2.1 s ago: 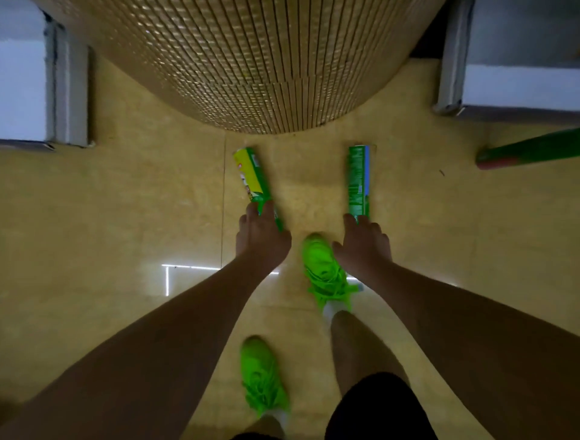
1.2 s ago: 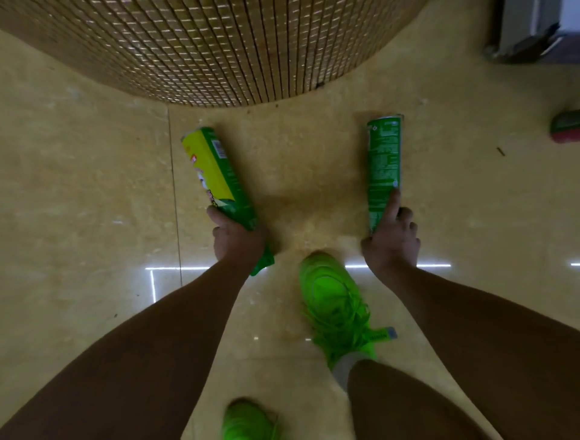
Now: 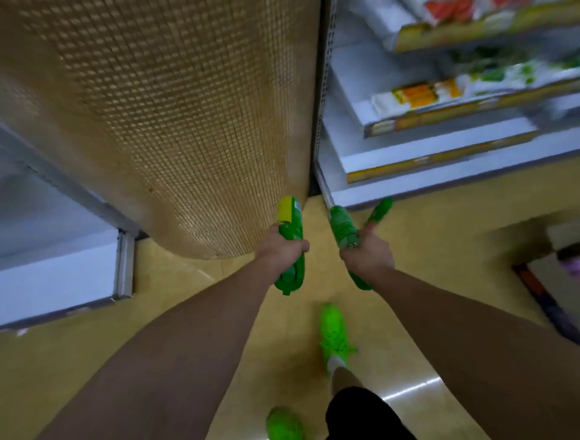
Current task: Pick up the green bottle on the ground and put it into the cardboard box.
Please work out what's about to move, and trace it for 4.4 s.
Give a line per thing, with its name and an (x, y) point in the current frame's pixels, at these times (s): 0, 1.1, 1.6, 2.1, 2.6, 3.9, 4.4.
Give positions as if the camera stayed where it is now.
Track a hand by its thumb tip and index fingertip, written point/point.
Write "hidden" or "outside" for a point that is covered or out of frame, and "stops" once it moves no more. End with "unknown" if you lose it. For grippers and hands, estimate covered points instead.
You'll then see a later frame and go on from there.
green spray can with yellow label: (290, 243) outside outside outside outside outside outside
green spray can with blue stripe: (350, 247) outside outside outside outside outside outside
left hand: (310, 243)/(286, 227) outside outside outside outside outside outside
right hand: (345, 250)/(353, 240) outside outside outside outside outside outside

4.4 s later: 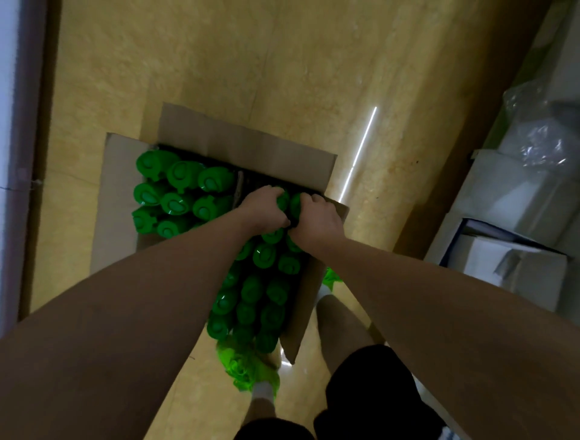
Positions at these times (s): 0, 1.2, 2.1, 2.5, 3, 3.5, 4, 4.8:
green spray can with pink patch: hidden (16, 388) (16, 388) (16, 388) (26, 394) outside outside (13, 387)
left hand: (291, 221)/(280, 188) outside outside outside outside outside outside outside
right hand: (291, 227)/(300, 204) outside outside outside outside outside outside unknown

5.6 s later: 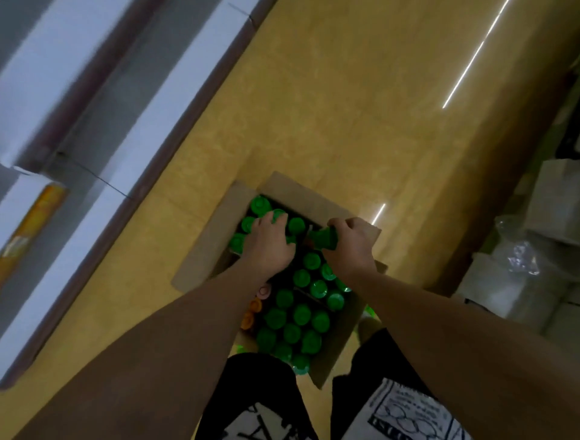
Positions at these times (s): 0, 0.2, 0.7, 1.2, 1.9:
left hand: (294, 240)/(282, 209) (303, 241)/(293, 214) (297, 237)/(291, 212) (298, 233)/(294, 209) (296, 241)/(291, 219)
right hand: (327, 249)/(332, 222) (325, 248)/(324, 225) (317, 237)/(319, 224) (323, 234)/(320, 228) (314, 252)/(314, 230)

